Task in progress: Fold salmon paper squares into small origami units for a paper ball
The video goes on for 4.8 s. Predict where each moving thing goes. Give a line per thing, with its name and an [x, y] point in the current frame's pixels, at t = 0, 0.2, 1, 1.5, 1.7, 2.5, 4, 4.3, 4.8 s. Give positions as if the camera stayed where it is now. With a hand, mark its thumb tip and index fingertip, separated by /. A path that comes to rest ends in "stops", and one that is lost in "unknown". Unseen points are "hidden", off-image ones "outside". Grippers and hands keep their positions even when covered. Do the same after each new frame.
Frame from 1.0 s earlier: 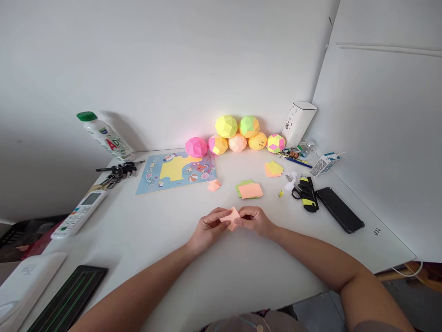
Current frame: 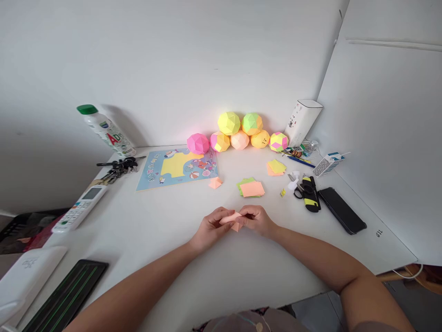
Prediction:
left hand: [232, 223]/[236, 213] [232, 221]/[236, 215] [233, 222]/[239, 223] [234, 222]/[222, 235] [233, 222]/[218, 231] [233, 218]/[233, 218] [232, 217]/[229, 222] [233, 218]/[231, 222] [228, 216]/[225, 219]

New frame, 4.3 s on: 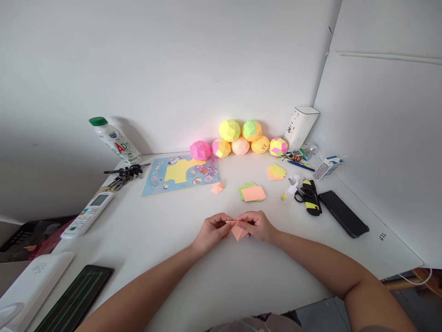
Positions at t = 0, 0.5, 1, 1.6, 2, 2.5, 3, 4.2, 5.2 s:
left hand: [235, 223]/[233, 226] [229, 220]/[227, 223] [227, 218]/[227, 217] [227, 220]/[225, 222] [233, 224]/[229, 228] [233, 227]/[230, 230] [234, 228]/[231, 231] [225, 212]/[225, 216] [230, 219]/[229, 218]
right hand: [239, 224]/[235, 225] [239, 222]/[236, 224] [239, 221]/[236, 223] [238, 221]/[237, 224] [236, 225]/[236, 227] [240, 227]/[241, 229] [240, 228]/[241, 230] [243, 215]/[245, 219] [242, 220]/[239, 217]

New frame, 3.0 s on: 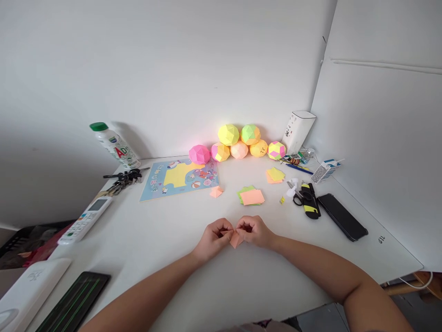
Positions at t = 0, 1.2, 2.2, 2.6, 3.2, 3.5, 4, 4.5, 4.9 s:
salmon paper square: [235, 238] [236, 226] [233, 232] [233, 232] [232, 233] [232, 234] [232, 234] [231, 234] [232, 230]
left hand: [233, 233]/[230, 235] [224, 216]/[223, 220] [228, 223]/[227, 222] [232, 227]/[235, 223] stops
right hand: [239, 232]/[240, 234] [242, 219]/[243, 223] [240, 224]/[238, 221] [239, 226]/[238, 224] [239, 226]/[237, 224] [239, 227]/[237, 225] [238, 227]/[235, 225] [236, 229]/[235, 229] [236, 229]/[232, 228]

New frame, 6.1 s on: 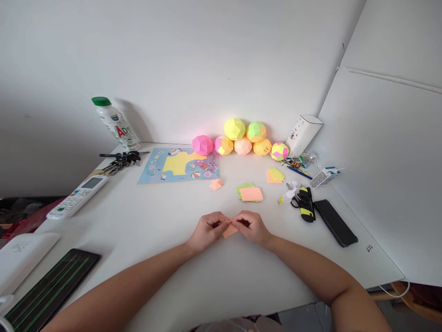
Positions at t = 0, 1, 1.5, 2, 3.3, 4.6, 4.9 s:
left hand: [231, 222]/[230, 229] [231, 222]/[227, 236] [229, 220]/[223, 234] [232, 221]/[230, 222] [225, 215]/[225, 211] [230, 222]/[232, 214] [231, 223]/[233, 218]
right hand: [233, 223]/[234, 227] [234, 224]/[235, 229] [238, 221]/[242, 227] [237, 225]/[242, 229] [236, 223]/[233, 209] [237, 220]/[233, 218] [236, 222]/[233, 220]

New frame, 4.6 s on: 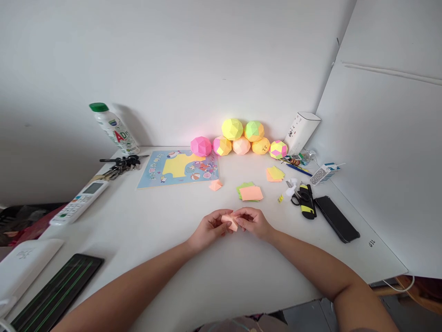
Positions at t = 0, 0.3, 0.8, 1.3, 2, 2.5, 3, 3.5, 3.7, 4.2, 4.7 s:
left hand: [231, 222]/[233, 214] [231, 223]/[234, 218] [231, 223]/[235, 219] [231, 223]/[234, 216] [231, 222]/[232, 224] [230, 222]/[235, 223] [230, 222]/[233, 227] [231, 223]/[232, 230] stops
right hand: [237, 220]/[233, 218] [236, 222]/[234, 219] [237, 223]/[233, 220] [236, 222]/[233, 219] [234, 226]/[230, 219] [234, 223]/[231, 225] [234, 223]/[233, 228] [235, 225]/[234, 232] [235, 226]/[235, 232] [236, 224]/[237, 232] [237, 223]/[239, 231]

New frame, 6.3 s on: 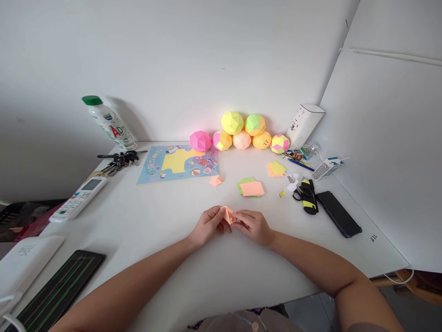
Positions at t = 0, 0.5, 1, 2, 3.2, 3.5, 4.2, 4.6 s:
left hand: [227, 208]/[229, 220] [227, 208]/[228, 220] [231, 212]/[231, 219] [231, 214]/[227, 225] [232, 214]/[235, 223] [231, 216]/[238, 217] [234, 220]/[240, 220] [234, 220]/[238, 221]

